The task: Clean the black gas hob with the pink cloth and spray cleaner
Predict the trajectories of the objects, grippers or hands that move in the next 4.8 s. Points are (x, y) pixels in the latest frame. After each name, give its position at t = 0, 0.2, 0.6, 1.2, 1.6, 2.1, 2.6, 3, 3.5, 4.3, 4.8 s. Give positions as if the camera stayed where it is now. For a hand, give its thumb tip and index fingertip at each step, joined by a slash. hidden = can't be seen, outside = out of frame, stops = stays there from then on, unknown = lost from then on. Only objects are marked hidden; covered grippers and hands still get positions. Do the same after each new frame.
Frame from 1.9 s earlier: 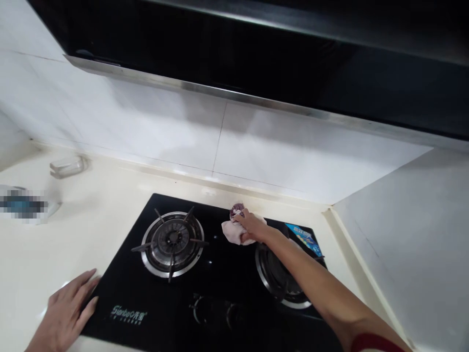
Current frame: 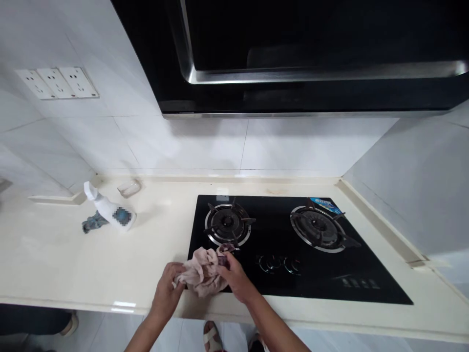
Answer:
pink cloth: (204, 271) (210, 264) (223, 273) (217, 271) (225, 283) (191, 274) (235, 270) (278, 284) (357, 292) (434, 293) (442, 318)
left hand: (183, 278)/(185, 273) (182, 264)/(184, 263) (198, 287)/(203, 276) (164, 242)/(170, 240) (207, 296)/(212, 294) (188, 277)/(189, 262) (236, 281)/(238, 265) (287, 310)/(291, 289) (337, 300)/(336, 277) (339, 296)/(343, 283) (351, 315)/(349, 288)

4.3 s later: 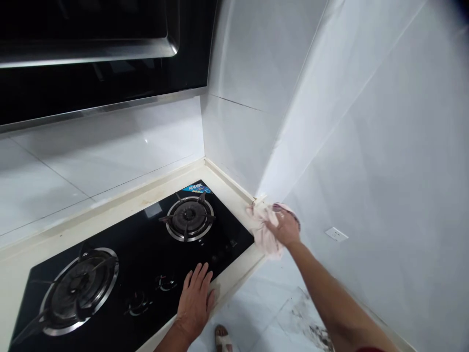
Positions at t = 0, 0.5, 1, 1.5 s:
pink cloth: (268, 227) (269, 248) (170, 349) outside
left hand: (212, 289)/(213, 272) (219, 304)/(214, 276) outside outside
right hand: (266, 223)/(272, 216) (252, 252)/(259, 244) outside/(157, 348) outside

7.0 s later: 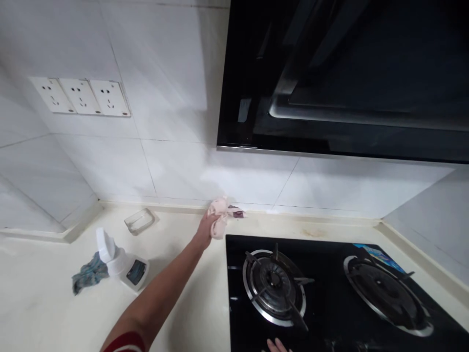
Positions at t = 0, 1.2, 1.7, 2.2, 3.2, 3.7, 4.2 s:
pink cloth: (220, 216) (193, 303) outside outside outside outside outside
left hand: (222, 215)/(222, 212) (203, 312)/(201, 286) outside outside outside outside outside

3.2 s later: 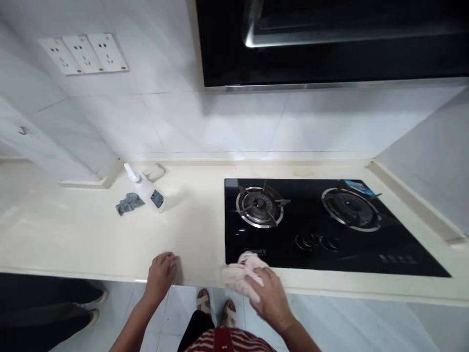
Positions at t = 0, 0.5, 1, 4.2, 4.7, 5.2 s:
pink cloth: (245, 276) (309, 283) (294, 256) (295, 223) (300, 223) (303, 217)
left hand: (171, 264)/(176, 258) (171, 252)/(173, 250) (171, 251)/(172, 249) unknown
right hand: (254, 296)/(245, 278) (319, 276)/(314, 265) (310, 268)/(311, 253) (292, 203)/(294, 201) (288, 210)/(286, 206) (294, 206)/(292, 198)

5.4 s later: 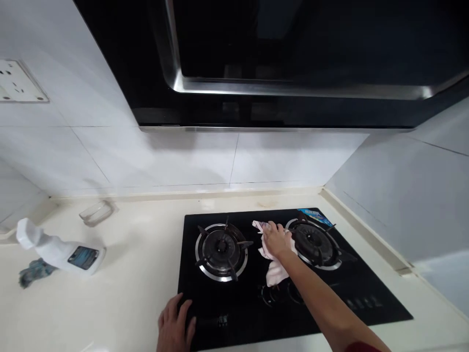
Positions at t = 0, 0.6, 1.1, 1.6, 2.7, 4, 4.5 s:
pink cloth: (276, 251) (281, 253) (285, 255) (285, 256) hidden (285, 259) (268, 232)
right hand: (265, 236)/(261, 229) (261, 236)/(258, 238) (265, 241)/(259, 241) (259, 244)/(260, 249) unknown

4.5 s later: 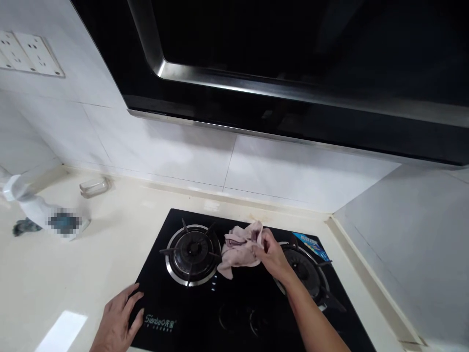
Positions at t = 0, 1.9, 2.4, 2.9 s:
pink cloth: (242, 247) (246, 256) (247, 248) (259, 253)
right hand: (253, 249)/(258, 249) (247, 232)/(247, 236) (276, 201)/(275, 204) (296, 205)/(291, 206)

